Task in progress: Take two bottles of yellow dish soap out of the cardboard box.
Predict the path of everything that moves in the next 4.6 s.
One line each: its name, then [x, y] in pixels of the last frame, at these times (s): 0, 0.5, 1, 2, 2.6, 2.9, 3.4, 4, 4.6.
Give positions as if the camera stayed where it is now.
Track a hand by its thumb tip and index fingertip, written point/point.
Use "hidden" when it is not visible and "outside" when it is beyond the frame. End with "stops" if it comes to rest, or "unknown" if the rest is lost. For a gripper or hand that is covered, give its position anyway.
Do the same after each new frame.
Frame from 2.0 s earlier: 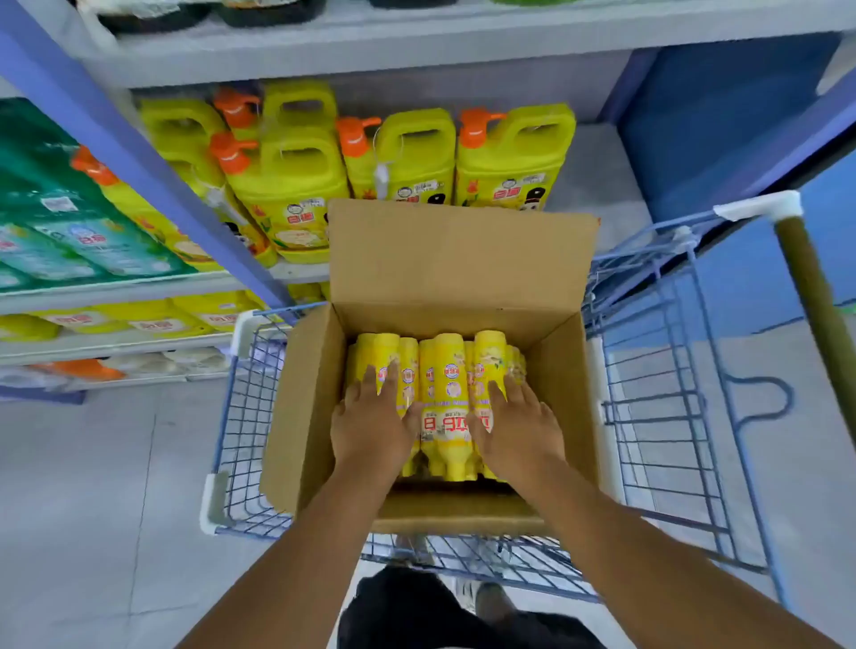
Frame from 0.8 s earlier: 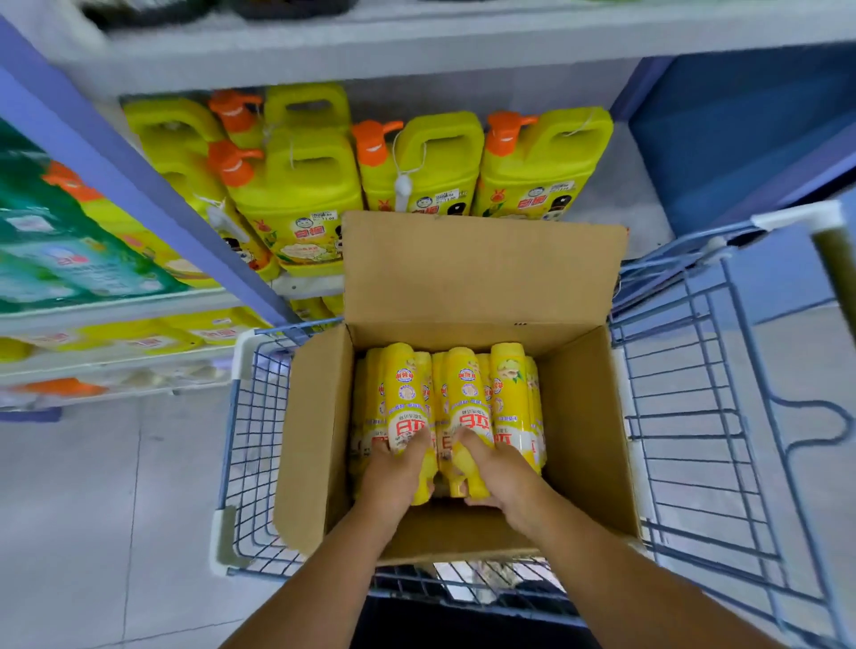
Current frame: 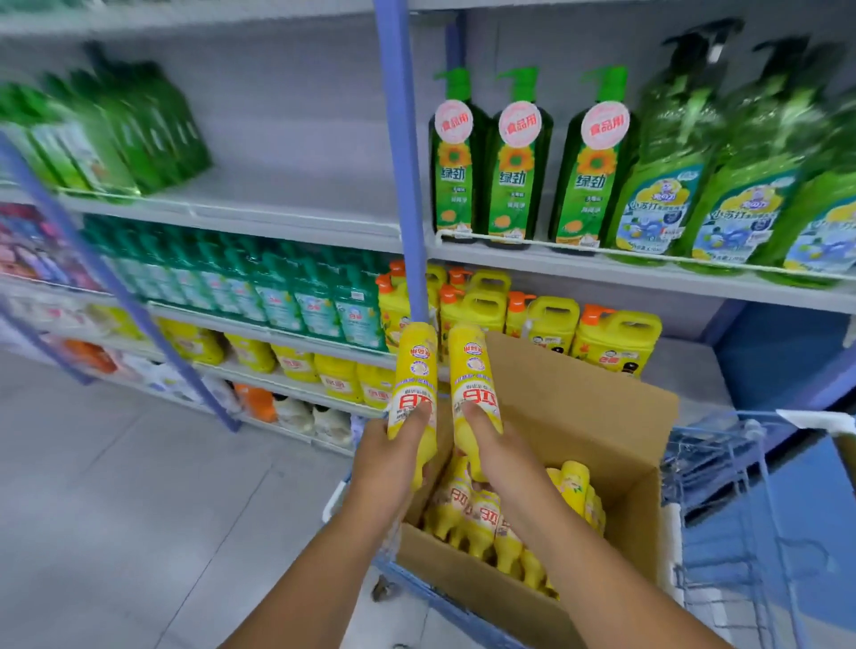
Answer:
yellow dish soap bottle: [415, 395] [183, 296] [91, 218] [138, 173] [125, 144] [130, 127] [151, 121] [208, 142] [244, 126]
yellow dish soap bottle: [472, 395] [251, 294] [156, 222] [168, 177] [161, 152] [161, 129] [181, 127] [234, 145] [270, 130]
left hand: [426, 398]/[415, 416] [184, 296]/[195, 326] [86, 212]/[120, 233] [137, 163]/[162, 167] [126, 160]/[153, 143] [126, 111]/[161, 135] [159, 70]/[154, 114] [213, 174]/[211, 159] [247, 152]/[250, 144]
right hand: [468, 400]/[469, 419] [241, 302]/[259, 324] [141, 221]/[168, 257] [162, 172]/[183, 193] [154, 175]/[176, 145] [152, 136]/[169, 122] [185, 89]/[198, 119] [221, 177]/[235, 163] [260, 159]/[278, 152]

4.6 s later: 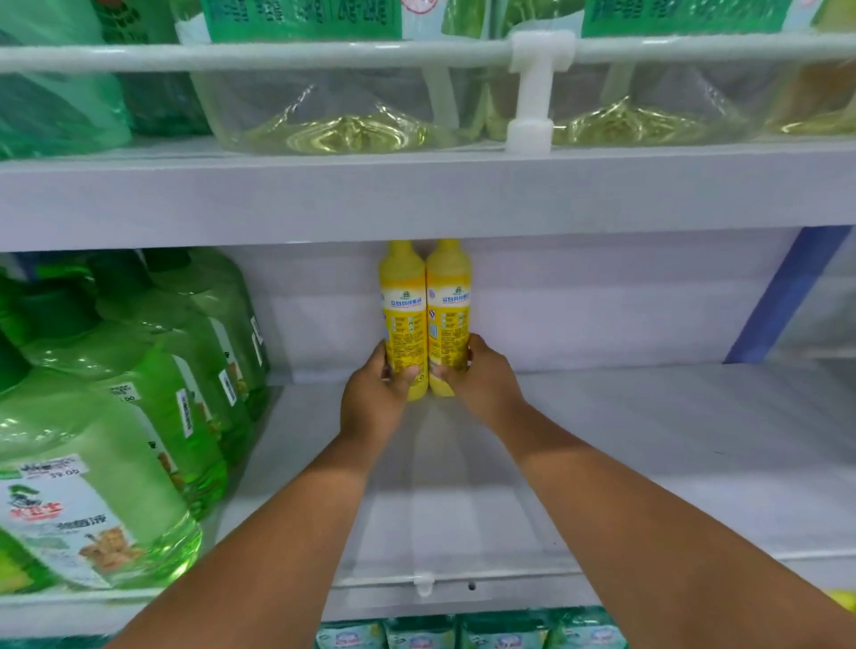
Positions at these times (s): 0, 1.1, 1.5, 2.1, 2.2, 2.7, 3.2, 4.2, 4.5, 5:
left hand: [417, 365]/[407, 344] [420, 372]/[400, 357] [425, 368]/[404, 350] [422, 370]/[398, 347] [422, 368]/[400, 346] [419, 359]/[399, 340] [420, 363]/[404, 351] outside/[432, 632] outside unknown
right hand: [435, 369]/[452, 348] [437, 370]/[443, 347] [438, 374]/[447, 348] [436, 369]/[446, 344] [439, 370]/[447, 348] [434, 366]/[443, 342] [435, 364]/[444, 344] outside/[538, 585] outside unknown

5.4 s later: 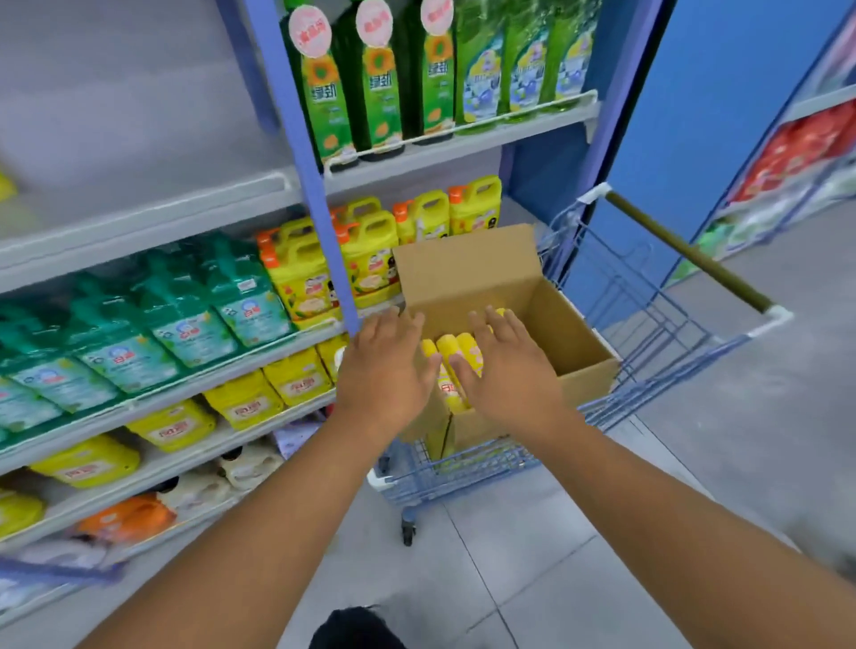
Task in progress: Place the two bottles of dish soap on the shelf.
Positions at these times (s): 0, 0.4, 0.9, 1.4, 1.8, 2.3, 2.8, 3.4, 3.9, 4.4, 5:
yellow dish soap bottle: hidden [474, 363] [474, 363] [474, 363] [481, 369] [487, 348] [453, 310] [313, 339] [18, 398] outside outside
yellow dish soap bottle: [502, 318] [502, 318] [502, 318] [502, 318] [517, 341] [522, 328] [494, 291] [370, 309] [117, 345] outside outside
left hand: [436, 353]/[415, 313] [491, 314]/[474, 286] [507, 314]/[489, 298] [504, 365]/[484, 377] [502, 365]/[502, 382] [501, 333]/[494, 359] [476, 297]/[475, 316] [340, 333]/[358, 346] outside/[20, 417] outside outside
right hand: [454, 354]/[476, 310] [511, 331]/[525, 301] [528, 311]/[535, 291] [525, 347]/[526, 333] [516, 364]/[531, 361] [514, 334]/[517, 352] [493, 299]/[487, 314] [382, 311]/[375, 342] [102, 358]/[120, 394] outside outside

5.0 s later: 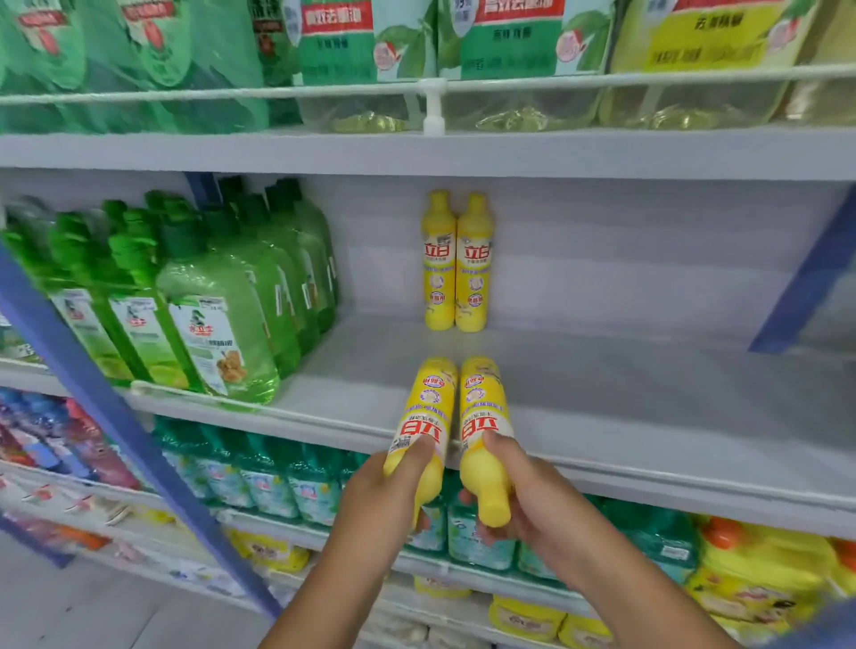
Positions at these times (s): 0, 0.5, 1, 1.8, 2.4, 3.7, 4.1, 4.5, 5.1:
yellow dish soap bottle: [423, 428] [406, 420] [406, 385] [406, 315] [422, 315] [440, 278] stops
yellow dish soap bottle: [484, 431] [450, 422] [452, 392] [451, 319] [463, 313] [475, 279] stops
left hand: [424, 432]/[425, 452] [403, 464]/[404, 398] [397, 389]/[415, 362] [411, 281]/[418, 294] [428, 321]/[421, 302] [442, 335]/[439, 317] [445, 326]/[439, 312] stops
right hand: [480, 431]/[459, 471] [440, 439]/[465, 413] [460, 403]/[448, 382] [435, 308]/[454, 280] [439, 320]/[460, 300] [455, 325]/[472, 307] [460, 330]/[471, 314] stops

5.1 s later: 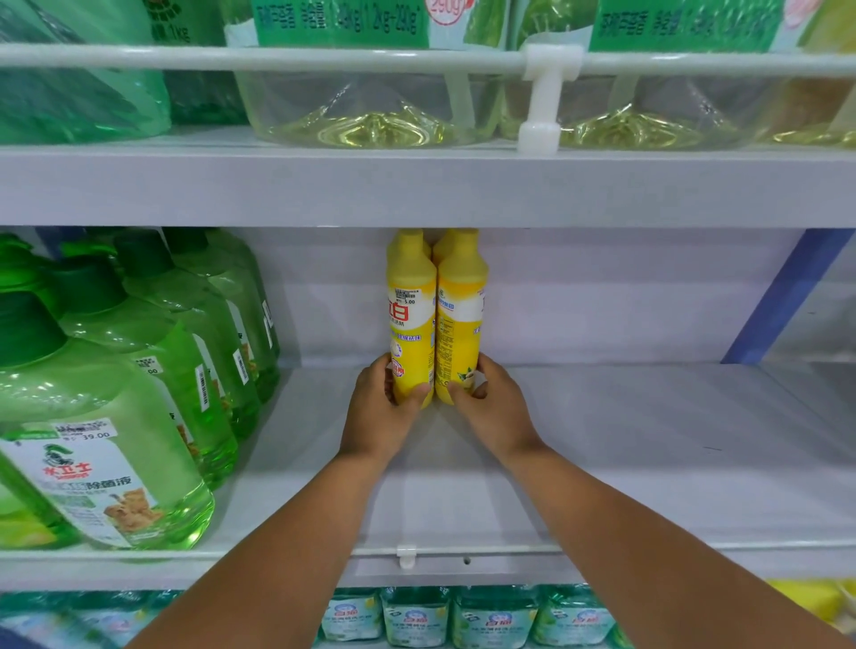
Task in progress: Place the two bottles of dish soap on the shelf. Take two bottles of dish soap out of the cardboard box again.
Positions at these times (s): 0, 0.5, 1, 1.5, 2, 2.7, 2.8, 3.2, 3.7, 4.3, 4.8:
left hand: [434, 382]/[415, 359] [429, 390]/[414, 364] [424, 382]/[412, 359] [424, 376]/[411, 347] [425, 342]/[390, 304] [424, 364]/[413, 333] [414, 361]/[410, 345] [416, 404]/[396, 371] [583, 632]/[559, 526] outside outside
right hand: [450, 384]/[455, 360] [444, 384]/[456, 359] [445, 379]/[461, 363] [442, 377]/[460, 355] [439, 347]/[472, 315] [446, 365]/[458, 332] [450, 360]/[459, 337] [450, 412]/[478, 383] outside/[662, 560] outside outside

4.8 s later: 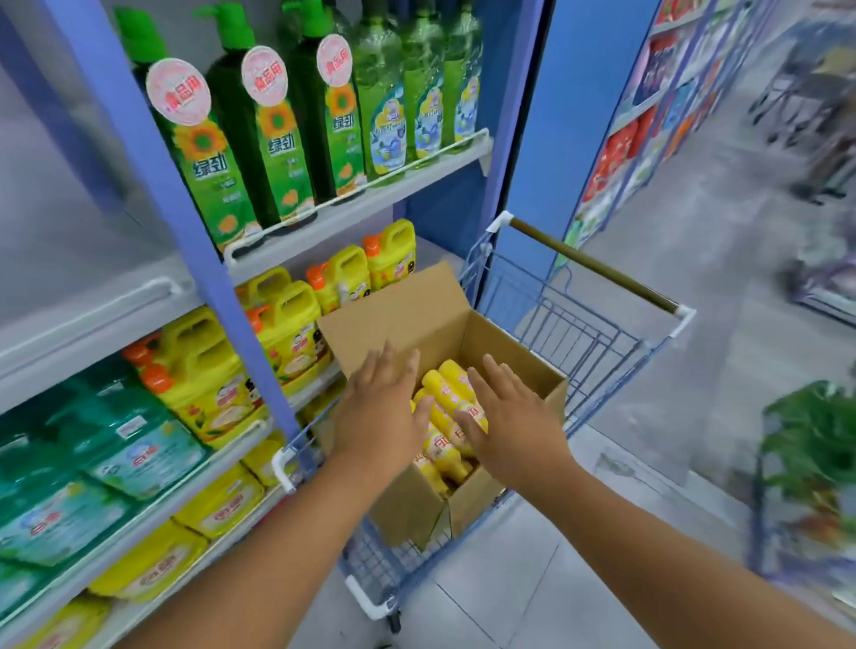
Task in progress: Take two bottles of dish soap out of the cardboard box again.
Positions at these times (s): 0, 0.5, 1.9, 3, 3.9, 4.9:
yellow dish soap bottle: hidden [456, 371] [426, 431] [466, 396] outside outside
yellow dish soap bottle: hidden [495, 373] [456, 403] [481, 356] outside outside
left hand: [431, 392]/[413, 344] [483, 369]/[455, 346] [447, 432]/[444, 454] [480, 386]/[483, 409] outside outside
right hand: [458, 407]/[472, 361] [506, 360]/[500, 333] [462, 419]/[480, 436] [486, 359]/[494, 389] outside outside

